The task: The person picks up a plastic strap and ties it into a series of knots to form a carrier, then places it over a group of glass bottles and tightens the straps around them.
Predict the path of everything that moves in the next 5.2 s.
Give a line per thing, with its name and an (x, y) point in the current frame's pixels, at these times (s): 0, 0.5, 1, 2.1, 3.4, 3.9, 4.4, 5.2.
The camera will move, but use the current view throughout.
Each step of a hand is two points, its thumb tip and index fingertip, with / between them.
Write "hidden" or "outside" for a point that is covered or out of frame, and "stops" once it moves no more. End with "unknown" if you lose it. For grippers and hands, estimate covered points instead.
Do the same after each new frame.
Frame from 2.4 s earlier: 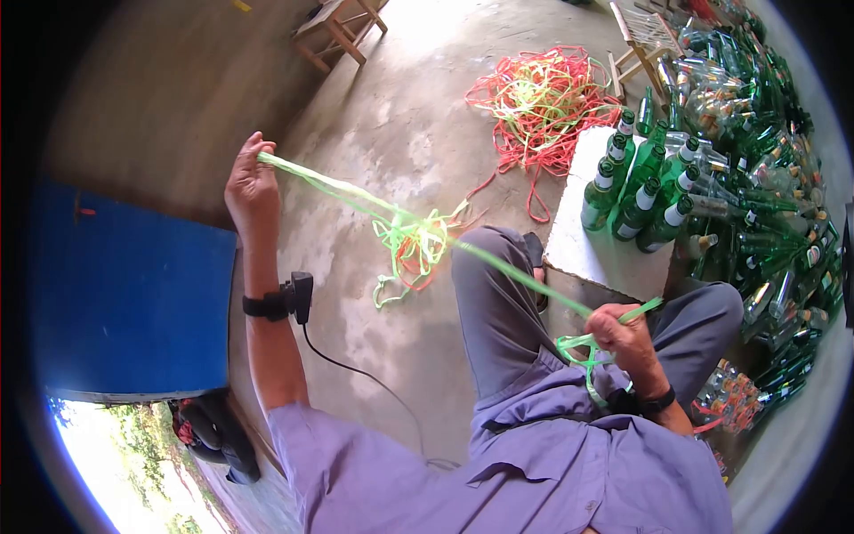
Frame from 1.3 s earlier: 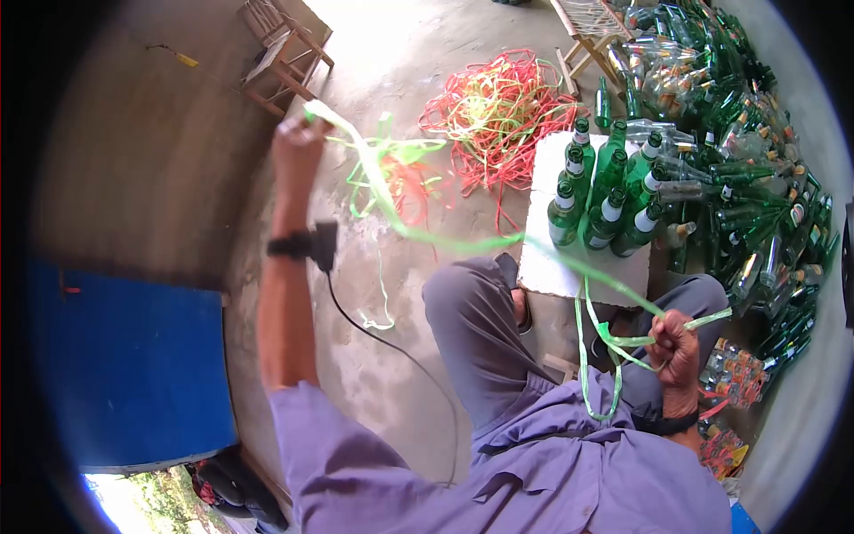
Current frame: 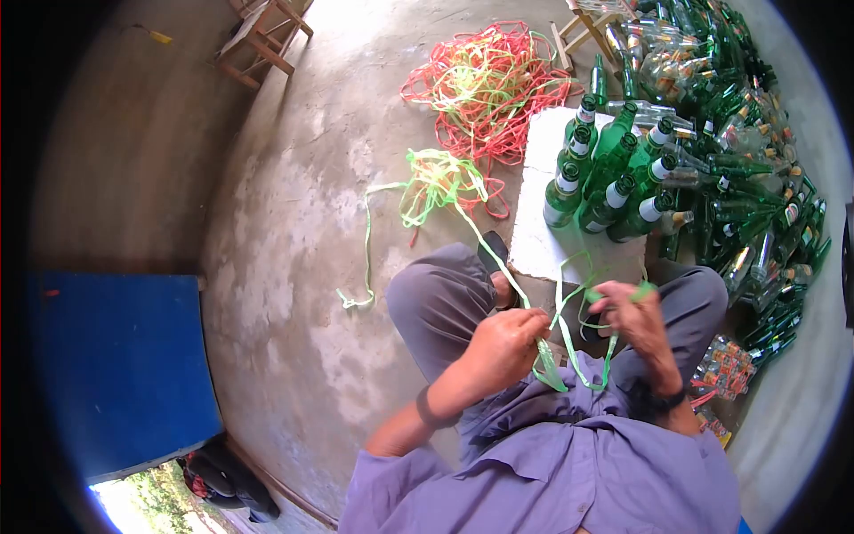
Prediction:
light green plastic strap: (447, 191) (459, 211) (493, 240) (463, 163) (464, 185) (468, 205) (475, 193) (509, 236)
left hand: (530, 338)/(545, 326) (527, 360)/(556, 340) (476, 255)/(491, 237) (377, 114)/(396, 102) (327, 54)/(346, 50) (380, 145)/(388, 143) (336, 81)/(344, 79) (498, 251)/(489, 253)
right hand: (610, 287)/(599, 295) (530, 302)/(523, 315) (539, 336)/(529, 343) (538, 356)/(525, 360) (551, 329)/(541, 333) (556, 325)/(550, 333) (561, 319)/(553, 329) (528, 338)/(527, 336)

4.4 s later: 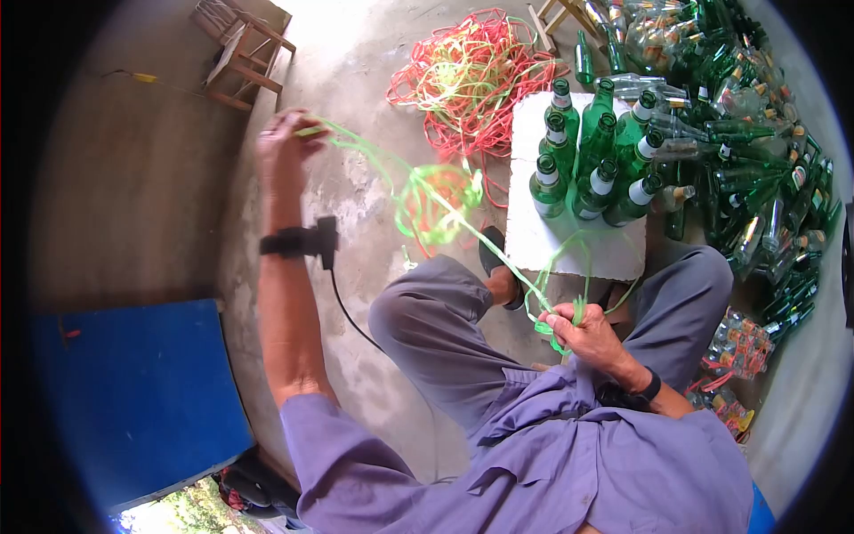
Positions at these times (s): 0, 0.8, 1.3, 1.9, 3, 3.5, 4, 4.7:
light green plastic strap: (443, 203) (495, 236) (489, 248) (456, 227) (464, 246) (452, 284) (468, 286) (478, 281)
left hand: (297, 112)/(305, 108) (489, 250)/(483, 253) (484, 251)/(480, 238) (403, 207)/(408, 197) (436, 294)/(452, 272) (381, 294)/(397, 274) (449, 294)/(447, 269) (465, 296)/(471, 283)
right hand: (550, 319)/(544, 328) (514, 342)/(513, 340) (515, 408)/(518, 400) (525, 371)/(523, 366) (463, 252)/(466, 225) (457, 283)/(452, 282) (472, 298)/(467, 296) (489, 290)/(480, 298)

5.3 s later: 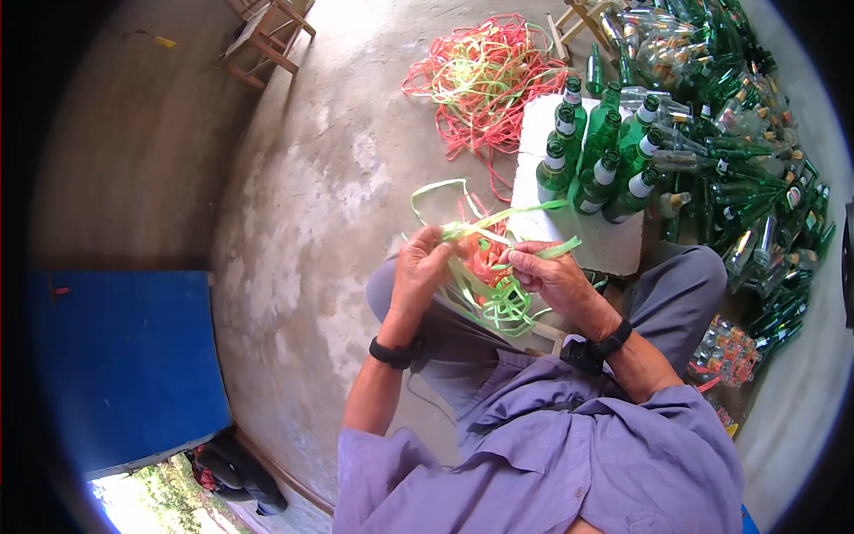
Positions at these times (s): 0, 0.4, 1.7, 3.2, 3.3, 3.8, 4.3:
light green plastic strap: (483, 240) (497, 290) (457, 174) (502, 255) (508, 251) (485, 205) (451, 150)
left hand: (452, 244)/(457, 239) (490, 278)/(487, 253) (356, 151)/(352, 140) (500, 250)/(507, 262) (512, 270)/(517, 278) (451, 226)/(459, 225) (214, 20)/(235, 12)
right hand: (514, 255)/(503, 264) (510, 254)/(499, 262) (643, 248)/(628, 272) (545, 295)/(531, 312) (551, 298)/(534, 313) (586, 306)/(556, 299) (584, 295)/(563, 300)

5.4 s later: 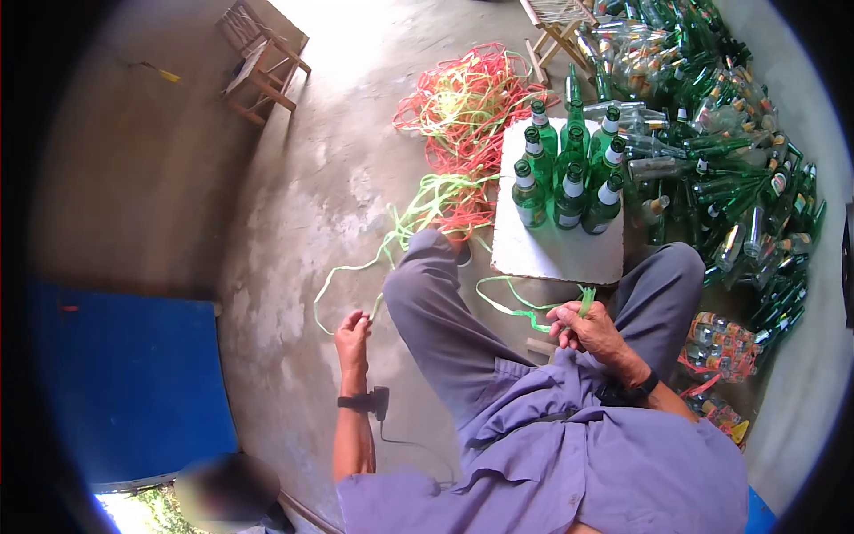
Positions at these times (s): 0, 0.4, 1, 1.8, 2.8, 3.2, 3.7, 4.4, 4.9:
light green plastic strap: (427, 211) (527, 294) (581, 325) (596, 358) (590, 332) (585, 270) (555, 122) (470, 152) (466, 161)
left hand: (365, 318)/(359, 312) (545, 343)/(547, 307) (564, 335)/(558, 338) (592, 368)/(586, 374) (581, 337)/(576, 336) (516, 274)/(513, 276) (461, 157)/(462, 169) (516, 168)/(517, 176) (513, 196)/(518, 199)
right hand: (561, 310)/(550, 320) (565, 303)/(543, 313) (673, 263)/(679, 239) (653, 295)/(649, 279) (604, 336)/(600, 331) (674, 277)/(673, 278) (704, 122)/(706, 133) (627, 178)/(624, 185) (620, 206)/(621, 215)

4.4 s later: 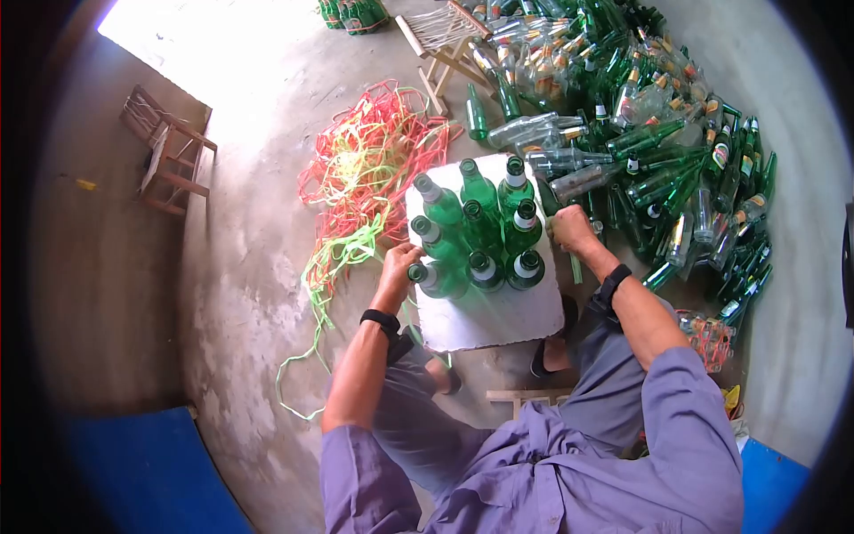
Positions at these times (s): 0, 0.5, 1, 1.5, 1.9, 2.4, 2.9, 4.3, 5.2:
light green plastic strap: (367, 243) (365, 257) (371, 255) (366, 254) (366, 253) (371, 252) (370, 254) (372, 256) (458, 361)
left hand: (421, 247)/(424, 254) (424, 282)/(430, 281) (426, 272)/(437, 282) (434, 272)/(444, 281) (430, 258)/(436, 251) (435, 260)/(442, 255) (435, 261)/(444, 255) (430, 270)/(439, 274) (451, 332)/(457, 338)
right hand: (548, 219)/(546, 228) (546, 254)/(549, 263) (540, 267)/(542, 273) (538, 278)/(538, 274) (539, 291)/(541, 295) (534, 291)/(537, 294) (536, 292)/(534, 292) (528, 292)/(528, 301) (464, 381)/(461, 389)

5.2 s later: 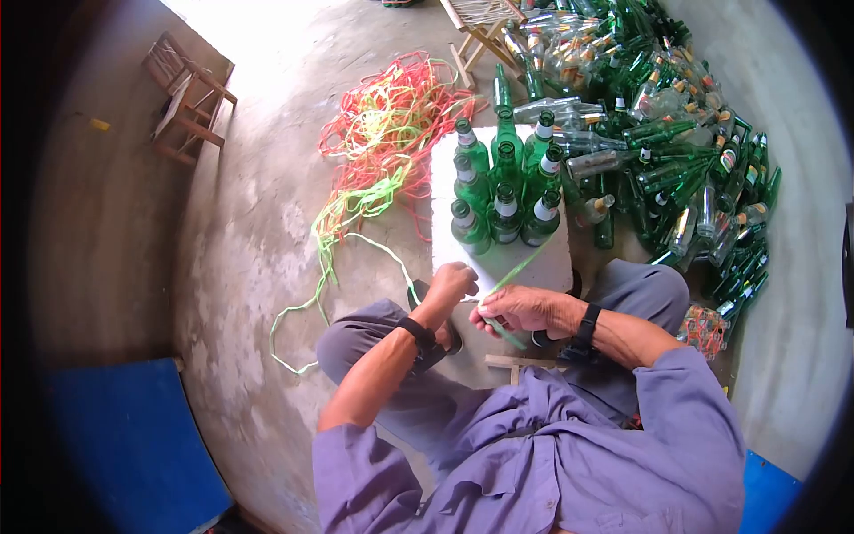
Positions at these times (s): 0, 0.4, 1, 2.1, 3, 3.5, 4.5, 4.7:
light green plastic strap: (475, 299) (487, 281) (486, 277) (469, 273) (456, 276) (453, 270) (462, 262) (463, 263)
left hand: (469, 273)/(473, 280) (486, 273)/(484, 284) (486, 275)/(488, 277) (463, 270)/(459, 278) (442, 275)/(445, 273) (442, 263)/(444, 263) (462, 259)/(465, 264) (466, 264)/(465, 267)
right hand: (482, 314)/(477, 325) (463, 296)/(459, 303) (459, 290)/(458, 293) (479, 282)/(473, 294) (473, 264)/(465, 274) (463, 271)/(455, 284) (460, 274)/(459, 283) (461, 274)/(461, 281)

